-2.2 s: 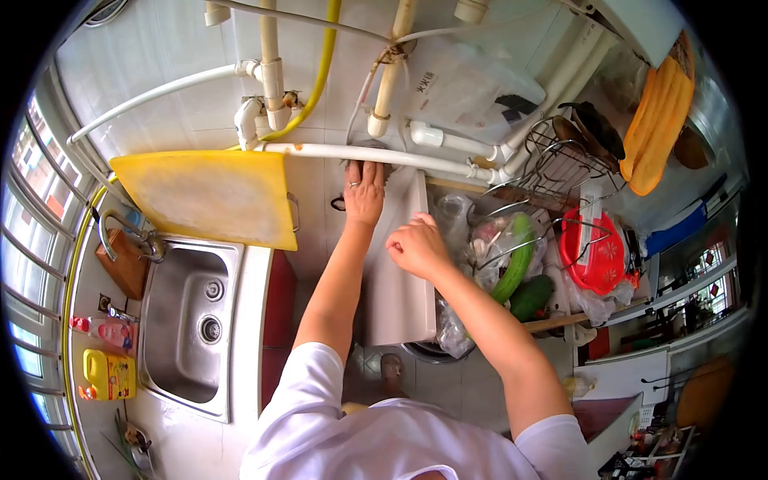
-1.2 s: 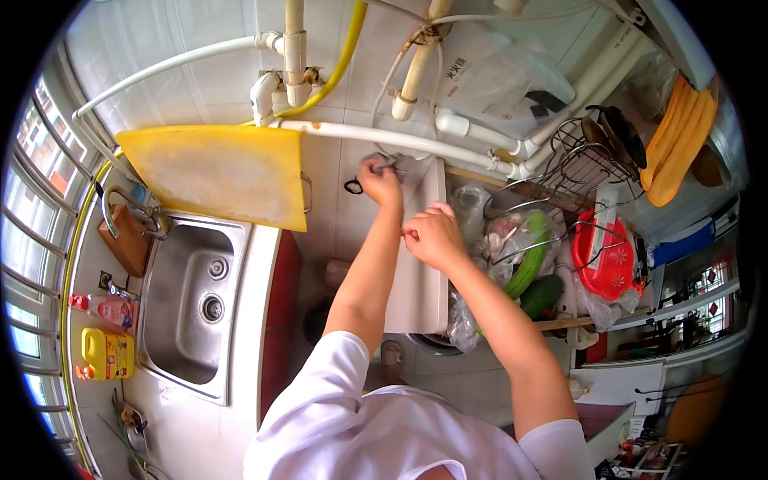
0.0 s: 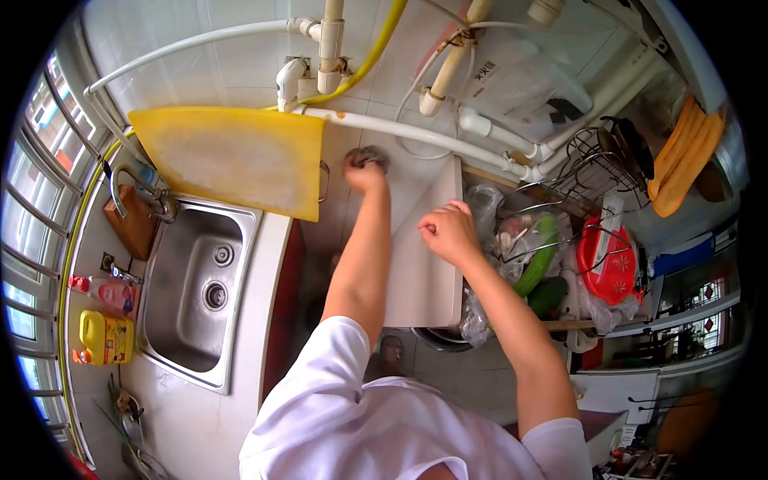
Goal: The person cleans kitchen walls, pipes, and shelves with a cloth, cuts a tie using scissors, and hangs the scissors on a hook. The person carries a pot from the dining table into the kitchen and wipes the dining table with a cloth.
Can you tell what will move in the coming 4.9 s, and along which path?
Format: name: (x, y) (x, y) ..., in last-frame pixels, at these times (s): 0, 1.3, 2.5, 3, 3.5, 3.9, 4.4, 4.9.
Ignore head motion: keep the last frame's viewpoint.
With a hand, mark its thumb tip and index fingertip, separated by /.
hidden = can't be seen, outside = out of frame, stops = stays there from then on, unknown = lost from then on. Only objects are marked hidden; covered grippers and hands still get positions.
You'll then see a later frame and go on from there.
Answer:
gray cleaning cloth: (368, 157) (342, 136) (401, 162) (380, 158) (387, 149) (388, 187) (373, 157) (379, 155)
left hand: (366, 159)/(354, 155) (343, 135)/(326, 129) (400, 164)/(391, 158) (378, 161)/(365, 156) (383, 156)/(372, 150) (372, 180)/(373, 175) (374, 159)/(358, 155) (381, 157)/(364, 153)

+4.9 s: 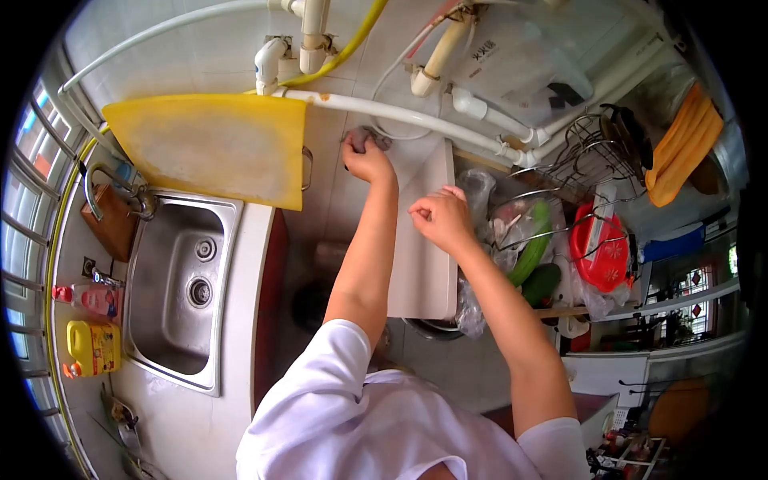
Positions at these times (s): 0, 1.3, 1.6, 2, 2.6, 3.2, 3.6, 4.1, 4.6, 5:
gray cleaning cloth: (365, 139) (375, 183) (412, 168) (379, 150) (384, 165) (393, 88) (388, 76) (473, 152) (474, 93) (513, 118)
left hand: (367, 141)/(349, 137) (374, 180)/(373, 175) (410, 162)/(410, 163) (376, 146)/(366, 144) (387, 162)/(370, 156) (389, 85)/(383, 70) (385, 74)/(379, 56) (481, 152)/(476, 132) (501, 161)/(500, 131) (511, 128)/(481, 91)
right hand: (417, 215)/(416, 215) (416, 211)/(415, 211) (415, 212)/(415, 210) (417, 210)/(416, 209) (417, 212)/(415, 212) (418, 214)/(416, 214) (418, 217)/(416, 218) (488, 146)/(472, 125) (477, 114)/(488, 81) (506, 162)/(533, 120)

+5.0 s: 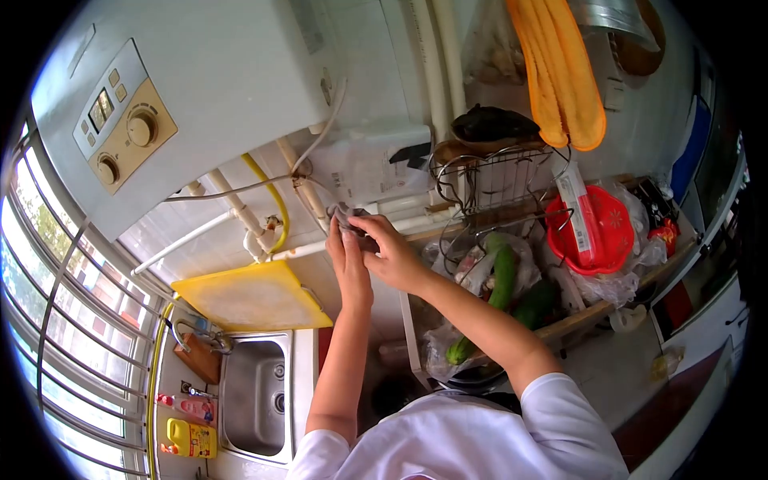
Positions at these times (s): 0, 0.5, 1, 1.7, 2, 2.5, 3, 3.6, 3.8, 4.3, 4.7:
gray cleaning cloth: (350, 222) (422, 179) (401, 90) outside outside outside outside (439, 64) (418, 87) (393, 245) (420, 218)
left hand: (346, 232)/(334, 215) (427, 194)/(423, 174) (397, 110)/(398, 83) (370, 2)/outside outside outside outside (430, 85)/(441, 73) (420, 109)/(426, 90) (394, 257)/(396, 241) (419, 237)/(417, 219)
right hand: (360, 251)/(354, 217) (454, 216)/(448, 206) (461, 228)/(458, 224) (502, 186)/(498, 177) (504, 24)/(489, 7) (474, 7)/outside (480, 10)/outside (513, 114)/(503, 108) (530, 126)/(522, 118) (538, 262)/(530, 257) (463, 310)/(456, 306)

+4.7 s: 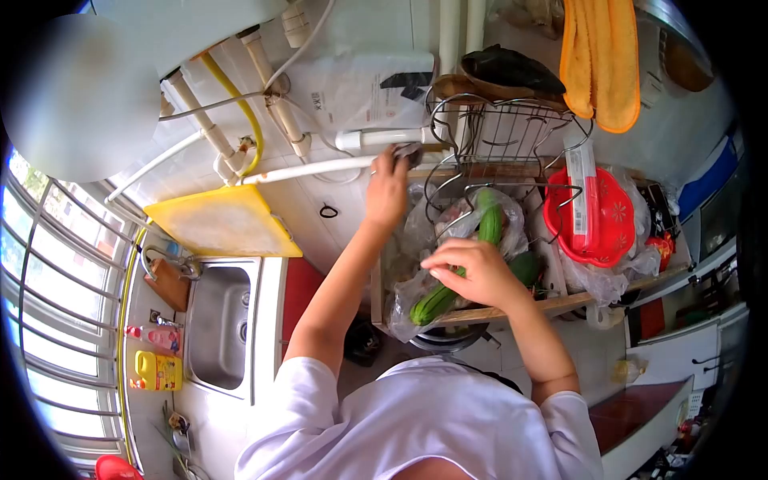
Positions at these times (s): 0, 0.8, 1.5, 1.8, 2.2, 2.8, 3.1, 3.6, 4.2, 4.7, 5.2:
gray cleaning cloth: (407, 156) (396, 154) (397, 164) (425, 156) (428, 156) (374, 159) (412, 157) (399, 159) (397, 158) (379, 163) (375, 180)
left hand: (403, 176)/(404, 156) (392, 163)/(389, 153) (383, 182)/(379, 167) (424, 172)/(431, 159) (428, 166)/(433, 157) (375, 169)/(373, 153) (417, 165)/(416, 147) (406, 167)/(403, 154) (401, 163)/(399, 146) (364, 174)/(364, 156) (381, 199)/(376, 181)
right hand: (436, 271)/(429, 265) (464, 278)/(460, 271) (442, 272)/(436, 268) (438, 273)/(432, 269) (437, 275)/(432, 272) (439, 278)/(434, 275) (435, 275)/(430, 273) (438, 274)/(434, 272) (438, 275)/(434, 271) (442, 275)/(438, 271) (420, 280)/(414, 277)

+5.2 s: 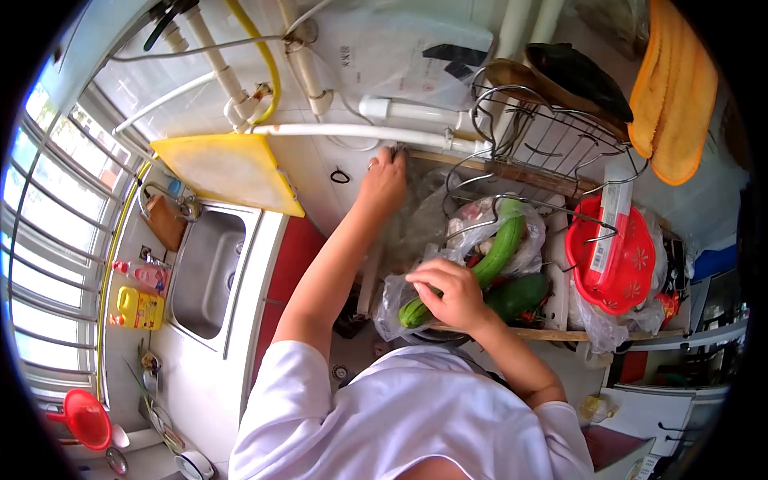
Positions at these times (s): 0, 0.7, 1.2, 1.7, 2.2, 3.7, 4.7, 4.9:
gray cleaning cloth: (396, 156) (398, 179) (432, 158) (384, 139) (418, 142) (384, 159) (385, 160) (385, 150)
left hand: (398, 177)/(397, 158) (395, 195)/(396, 184) (430, 179)/(429, 171) (370, 145)/(369, 124) (402, 166)/(415, 146) (379, 284)/(368, 248) stops
right hand: (419, 281)/(413, 277) (403, 259)/(395, 243) (415, 263)/(407, 262) (406, 243)/(403, 216) (351, 251)/(339, 234) (379, 178)/(390, 153) (383, 187)/(396, 160) (387, 174)/(401, 145)

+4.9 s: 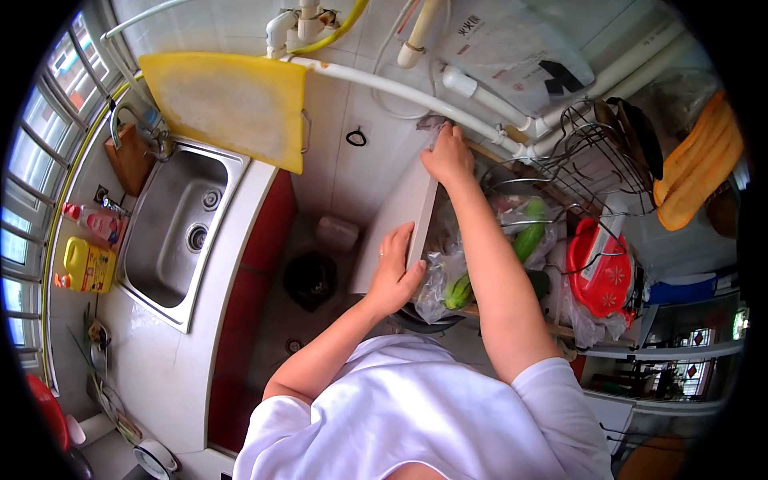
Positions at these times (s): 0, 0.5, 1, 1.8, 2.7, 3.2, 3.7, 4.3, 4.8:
gray cleaning cloth: (433, 125) (433, 124) (429, 131) (399, 233) (508, 326) (418, 295) (532, 328) (551, 332) (538, 327)
long green gourd: (520, 250) (520, 250) (520, 250) (520, 250) (502, 264) (488, 244) stops
left hand: (422, 264)/(410, 225) (422, 264)/(410, 224) (422, 264)/(411, 226) (370, 246)/(375, 240) (451, 294)/(470, 285) (435, 248)/(462, 239) (446, 270)/(466, 261) (508, 298)/(515, 295) (509, 295)/(519, 287)
right hand: (430, 149)/(449, 125) (428, 146)/(449, 127) (426, 148)/(437, 134) (411, 249)/(411, 237) (514, 318)/(520, 303) (420, 304)/(425, 284) (536, 331)/(543, 321) (564, 335)/(569, 327) (542, 339)/(553, 332)

